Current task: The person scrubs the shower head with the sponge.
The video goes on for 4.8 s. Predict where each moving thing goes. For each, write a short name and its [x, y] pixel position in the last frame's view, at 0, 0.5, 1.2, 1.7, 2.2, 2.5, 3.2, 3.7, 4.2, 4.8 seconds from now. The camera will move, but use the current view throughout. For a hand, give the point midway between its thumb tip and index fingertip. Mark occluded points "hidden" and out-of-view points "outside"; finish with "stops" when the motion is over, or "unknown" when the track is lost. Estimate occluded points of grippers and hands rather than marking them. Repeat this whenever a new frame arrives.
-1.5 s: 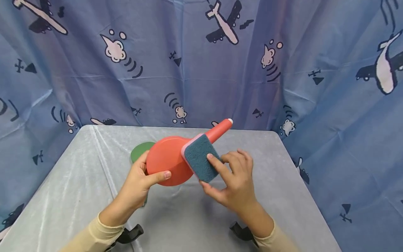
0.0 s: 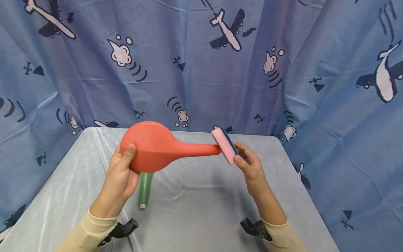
red shower head: [165, 148] [168, 144] [163, 148] [176, 165] [177, 163] [179, 172] [188, 173] [186, 164] stops
pink and blue sponge: [224, 145] [230, 145] [216, 173] [194, 183] [190, 178] [198, 163] [210, 152] [220, 147] [223, 152] [220, 161]
left hand: [143, 138] [147, 138] [145, 136] [168, 152] [173, 154] [173, 154] [182, 159] [183, 151] [185, 146] [187, 148]
right hand: [240, 150] [244, 149] [232, 177] [211, 187] [206, 182] [208, 172] [221, 160] [228, 154] [232, 156] [230, 164]

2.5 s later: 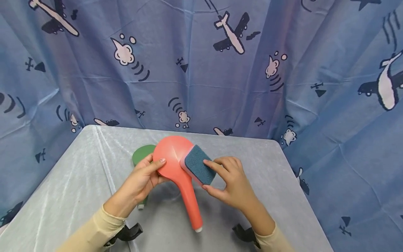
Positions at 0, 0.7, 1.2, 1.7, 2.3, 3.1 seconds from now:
red shower head: [180, 174] [188, 174] [187, 165] stops
pink and blue sponge: [199, 165] [211, 154] [221, 150] [224, 155] [220, 163] [218, 167]
left hand: [174, 155] [183, 160] [183, 153] [185, 147] [187, 149] [183, 151]
right hand: [210, 175] [222, 162] [230, 156] [232, 159] [230, 166] [228, 171]

